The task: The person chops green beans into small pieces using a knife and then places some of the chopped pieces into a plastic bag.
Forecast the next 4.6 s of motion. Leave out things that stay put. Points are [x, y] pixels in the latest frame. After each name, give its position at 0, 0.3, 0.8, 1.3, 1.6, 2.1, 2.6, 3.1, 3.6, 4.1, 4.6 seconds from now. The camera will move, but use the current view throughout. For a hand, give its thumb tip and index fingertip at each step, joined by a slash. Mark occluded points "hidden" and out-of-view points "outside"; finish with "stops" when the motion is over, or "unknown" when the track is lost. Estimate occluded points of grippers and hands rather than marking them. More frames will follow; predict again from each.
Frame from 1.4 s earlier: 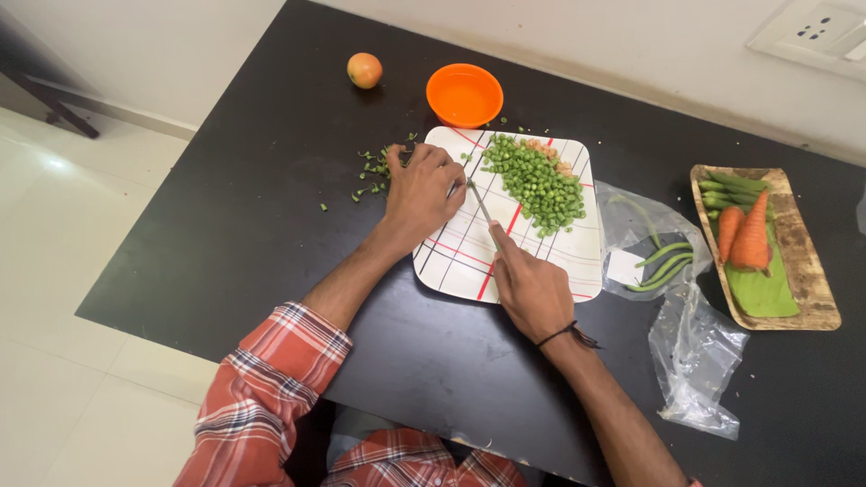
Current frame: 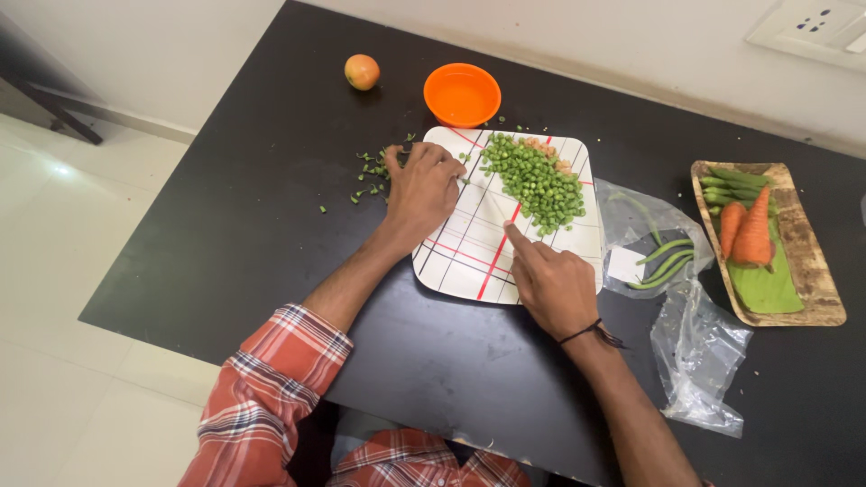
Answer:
left hand: [452, 181]/[461, 176] [449, 175]/[462, 164] [458, 181]/[468, 163] [458, 186]/[468, 185] [459, 186]/[467, 185] [461, 188]/[468, 186] [461, 189]/[466, 189] [454, 188]/[473, 186] [454, 189]/[470, 186] [472, 183]/[463, 180] [458, 180]/[457, 176]
right hand: [517, 261]/[508, 225] [510, 253]/[507, 217] [503, 253]/[499, 217] [506, 253]/[496, 214] [504, 254]/[494, 214] [511, 258]/[499, 219] [510, 265]/[500, 228] [518, 257]/[509, 223] [523, 271]/[516, 233] [535, 255]/[529, 221] [526, 251]/[526, 221]

